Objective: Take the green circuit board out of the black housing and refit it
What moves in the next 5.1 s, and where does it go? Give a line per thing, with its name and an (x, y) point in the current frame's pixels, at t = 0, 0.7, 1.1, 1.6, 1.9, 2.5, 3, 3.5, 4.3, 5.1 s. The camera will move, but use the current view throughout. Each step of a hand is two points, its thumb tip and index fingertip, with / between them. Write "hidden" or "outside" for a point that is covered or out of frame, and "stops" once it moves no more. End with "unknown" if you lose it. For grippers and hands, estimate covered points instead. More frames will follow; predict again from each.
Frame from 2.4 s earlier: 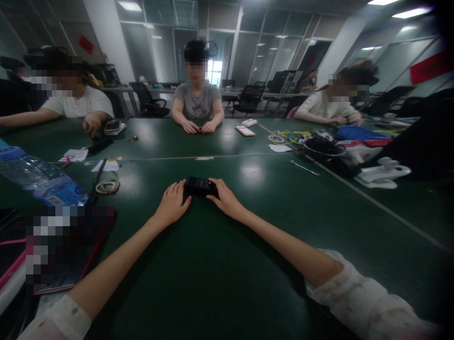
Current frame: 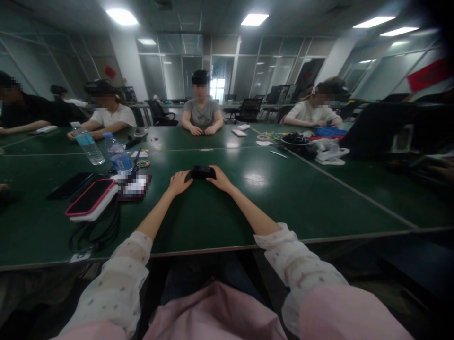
black plastic housing: (202, 173) (202, 174) (203, 174) (202, 175) (203, 173) (219, 165) (219, 169) stops
right hand: (208, 179)/(209, 167) (208, 181)/(209, 168) (208, 181)/(209, 169) (207, 182)/(208, 170) (207, 181)/(210, 170) (221, 172)/(227, 164) (221, 175)/(227, 165) (221, 175)/(226, 166) (219, 175)/(225, 166) (218, 171)/(223, 165)

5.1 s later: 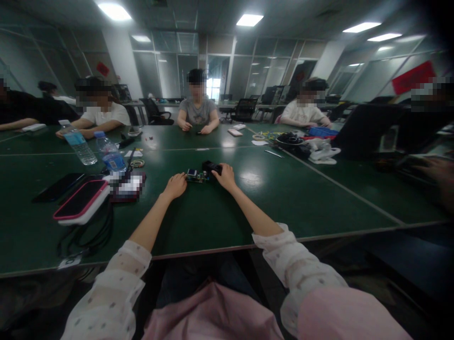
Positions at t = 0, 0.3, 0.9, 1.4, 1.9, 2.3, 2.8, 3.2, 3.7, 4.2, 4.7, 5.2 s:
black plastic housing: (213, 168) (213, 167) (203, 164) (200, 174) (200, 175) (200, 176) (199, 176) (199, 175) (199, 176) (200, 174) (215, 164) (214, 168)
right hand: (214, 171)/(219, 165) (215, 173)/(219, 166) (206, 170)/(209, 160) (205, 179)/(205, 168) (205, 182)/(205, 171) (205, 183)/(205, 171) (205, 183)/(206, 171) (204, 183)/(206, 171) (204, 183)/(206, 171) (203, 181)/(207, 170) (216, 171)/(223, 162) (216, 174)/(222, 163)

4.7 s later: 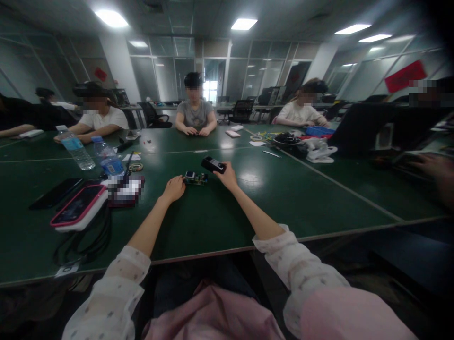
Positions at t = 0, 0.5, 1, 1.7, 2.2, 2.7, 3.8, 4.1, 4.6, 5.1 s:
black plastic housing: (214, 165) (213, 169) (213, 171) (210, 164) (198, 176) (197, 177) (197, 178) (197, 177) (201, 173) (216, 167)
right hand: (215, 172)/(221, 164) (214, 176)/(221, 164) (216, 176)/(219, 166) (212, 171)/(217, 161) (203, 182)/(202, 170) (202, 184)/(202, 173) (202, 184)/(203, 172) (202, 184)/(202, 171) (203, 179)/(206, 169) (216, 173)/(222, 165)

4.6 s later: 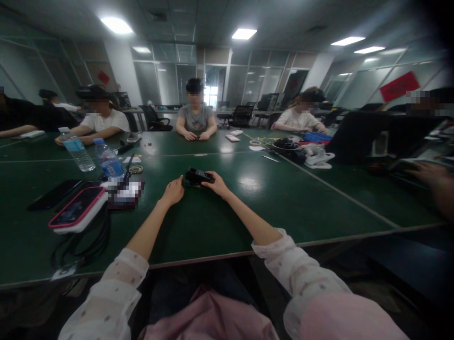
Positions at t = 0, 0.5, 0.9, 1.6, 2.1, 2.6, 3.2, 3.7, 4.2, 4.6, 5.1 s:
black plastic housing: (201, 177) (215, 170) (214, 173) (214, 173) (214, 172) (214, 173) (197, 177) (195, 180) stops
right hand: (203, 182)/(205, 172) (215, 176)/(221, 169) (214, 178)/(223, 169) (202, 184)/(200, 177) (211, 174)/(213, 166) (215, 178)/(219, 169) (201, 183)/(201, 172) (201, 188)/(201, 176) stops

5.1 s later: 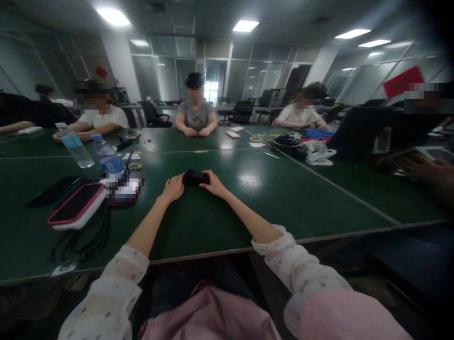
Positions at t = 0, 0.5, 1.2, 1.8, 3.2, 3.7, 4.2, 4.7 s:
black plastic housing: (196, 178) (198, 176) (213, 167) (211, 172) (211, 171) (209, 165) (198, 172) (195, 178)
right hand: (201, 185)/(202, 173) (201, 182)/(204, 171) (214, 174)/(220, 165) (213, 178)/(218, 168) (213, 177)/(218, 168) (210, 171)/(216, 163) (201, 178)/(203, 167) (200, 186)/(201, 174)

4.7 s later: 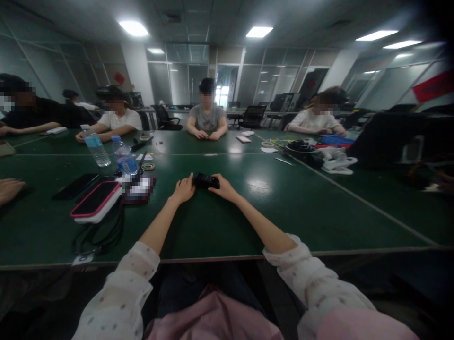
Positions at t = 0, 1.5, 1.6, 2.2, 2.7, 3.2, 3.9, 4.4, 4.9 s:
black plastic housing: (206, 181) (206, 181) (208, 180) (226, 172) (225, 174) (225, 174) (225, 174) (215, 169) (208, 175)
right hand: (210, 189)/(211, 177) (210, 189)/(212, 177) (210, 188)/(213, 177) (227, 178)/(234, 170) (224, 182)/(233, 171) (227, 180)/(232, 171) (227, 180)/(232, 172) (218, 176)/(222, 167) (211, 181)/(213, 170)

